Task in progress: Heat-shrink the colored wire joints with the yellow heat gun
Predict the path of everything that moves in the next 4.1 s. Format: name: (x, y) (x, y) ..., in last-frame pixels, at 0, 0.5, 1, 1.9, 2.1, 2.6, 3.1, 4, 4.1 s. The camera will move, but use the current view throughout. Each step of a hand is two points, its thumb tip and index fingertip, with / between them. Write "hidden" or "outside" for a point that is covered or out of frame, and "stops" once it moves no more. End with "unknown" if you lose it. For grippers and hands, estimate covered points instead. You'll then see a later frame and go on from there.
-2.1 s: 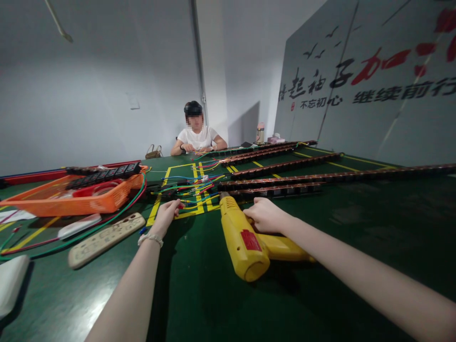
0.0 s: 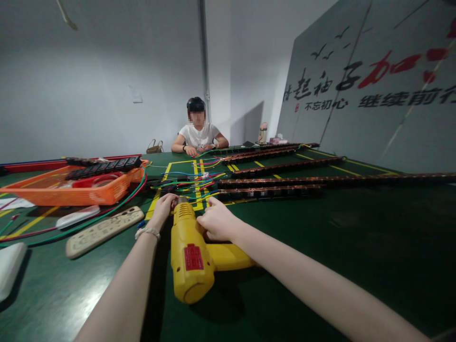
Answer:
yellow heat gun: (194, 252) (195, 251) (198, 254) (237, 240) (238, 240) (238, 242) (211, 250) (192, 251) (192, 251)
right hand: (206, 231)/(206, 226) (207, 231)/(205, 227) (209, 233)/(208, 229) (245, 220)/(243, 220) (246, 220)/(244, 221) (244, 220)/(242, 221) (220, 227)/(219, 225) (203, 229)/(203, 226) (203, 229)/(203, 226)

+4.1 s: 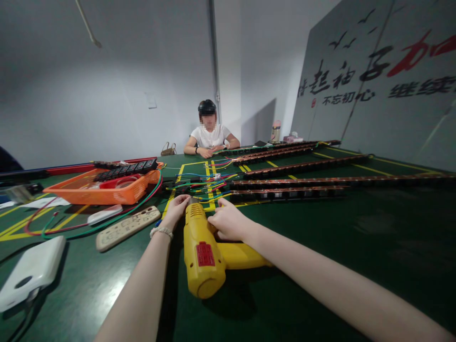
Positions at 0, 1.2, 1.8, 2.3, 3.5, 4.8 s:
yellow heat gun: (206, 251) (215, 250) (248, 242) (256, 241) (215, 248) (209, 249)
right hand: (216, 230)/(216, 227) (224, 232)/(223, 228) (255, 223)/(253, 223) (263, 222)/(261, 223) (223, 229)/(222, 226) (218, 231)/(217, 227)

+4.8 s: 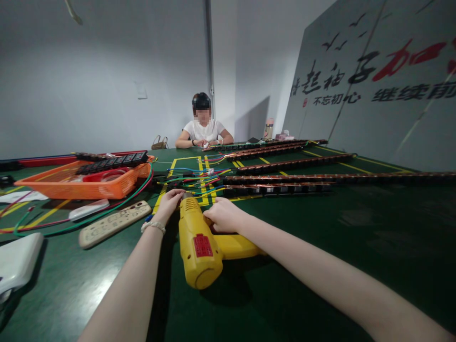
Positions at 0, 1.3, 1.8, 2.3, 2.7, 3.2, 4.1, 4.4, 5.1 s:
yellow heat gun: (202, 243) (248, 236) (247, 237) (239, 232) (235, 234) (209, 243) (212, 244) (226, 241) (246, 234)
right hand: (211, 225)/(210, 222) (255, 217)/(253, 218) (254, 218)/(251, 219) (247, 216)/(245, 217) (242, 217)/(240, 218) (217, 225)/(217, 222) (221, 225)/(220, 223) (235, 220)/(233, 220) (253, 215)/(251, 217)

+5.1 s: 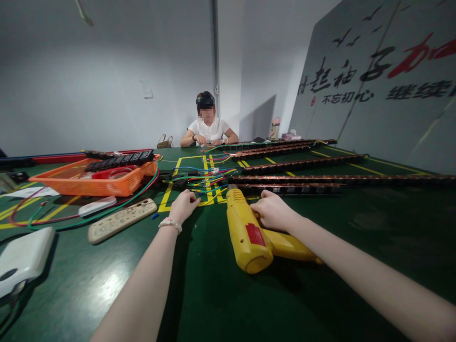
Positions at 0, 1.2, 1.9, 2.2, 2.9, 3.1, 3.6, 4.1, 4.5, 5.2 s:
yellow heat gun: (252, 235) (252, 239) (221, 240) (211, 242) (211, 244) (212, 244) (212, 244) (226, 243) (247, 238) (248, 242)
left hand: (200, 199)/(195, 203) (203, 195)/(196, 199) (198, 189)/(192, 199) (196, 188)/(195, 197) (196, 188)/(194, 198) stops
right hand: (259, 216)/(257, 217) (257, 217)/(255, 217) (231, 222)/(229, 218) (220, 223)/(219, 219) (221, 223)/(220, 220) (221, 223)/(220, 221) (222, 224)/(221, 222) (236, 222)/(234, 221) (256, 218)/(253, 219) (256, 219)/(253, 219)

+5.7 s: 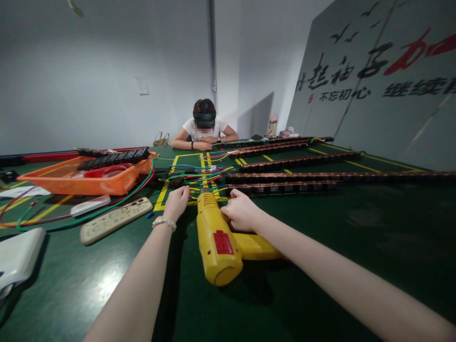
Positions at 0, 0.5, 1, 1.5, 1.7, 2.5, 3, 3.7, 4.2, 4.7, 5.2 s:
yellow heat gun: (221, 241) (206, 242) (207, 242) (208, 242) (208, 241) (237, 235) (246, 235) (227, 238) (204, 242) stops
right hand: (230, 220)/(229, 217) (216, 221)/(216, 218) (217, 221)/(217, 218) (219, 220)/(217, 217) (219, 220)/(217, 218) (246, 214)/(244, 215) (252, 213)/(251, 214) (237, 218)/(235, 216) (215, 220)/(215, 217) stops

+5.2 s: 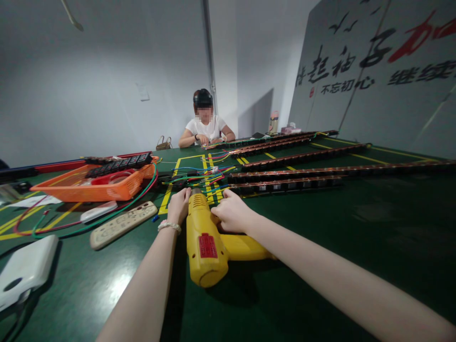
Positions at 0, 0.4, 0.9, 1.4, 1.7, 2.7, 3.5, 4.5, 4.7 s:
yellow heat gun: (208, 242) (209, 242) (241, 234) (248, 236) (247, 238) (211, 245) (213, 243) (252, 231) (252, 233)
right hand: (219, 222)/(219, 218) (221, 221)/(220, 218) (251, 217)/(249, 215) (255, 215)/(254, 214) (255, 215)/(254, 215) (220, 222)/(220, 218) (223, 221)/(222, 218) (259, 211)/(258, 212) (258, 211)/(257, 212)

